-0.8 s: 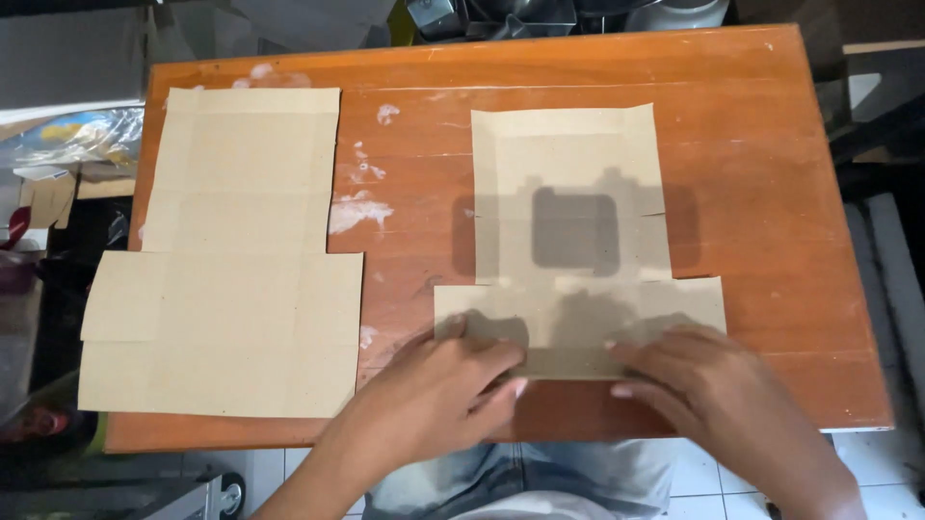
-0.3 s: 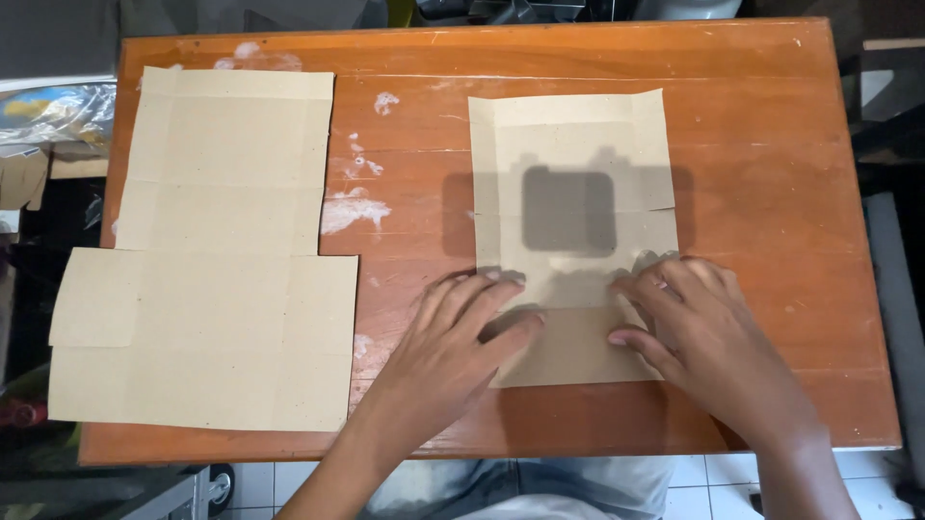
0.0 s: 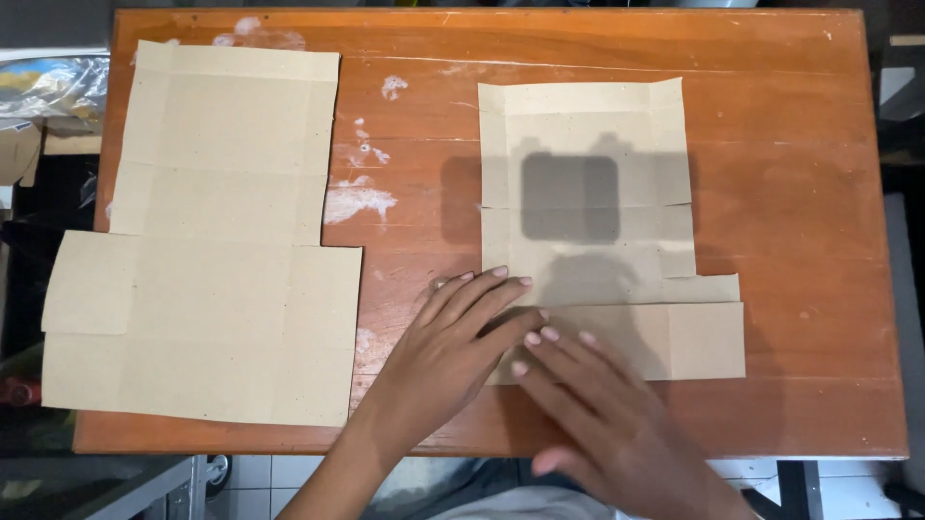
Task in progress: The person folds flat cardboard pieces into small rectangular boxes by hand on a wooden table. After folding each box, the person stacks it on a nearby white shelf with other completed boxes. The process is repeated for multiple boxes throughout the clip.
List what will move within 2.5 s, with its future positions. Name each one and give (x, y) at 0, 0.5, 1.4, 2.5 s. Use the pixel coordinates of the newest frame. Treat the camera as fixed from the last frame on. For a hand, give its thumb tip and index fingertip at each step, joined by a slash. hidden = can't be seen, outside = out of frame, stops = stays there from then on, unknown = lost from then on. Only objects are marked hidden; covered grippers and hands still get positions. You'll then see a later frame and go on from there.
left hand: (504, 340)/(535, 323) (489, 339)/(533, 322) (650, 466)/(643, 358) (510, 386)/(526, 342)
right hand: (536, 455)/(529, 369) (490, 480)/(506, 368) (649, 412)/(658, 351) (657, 410)/(653, 374)

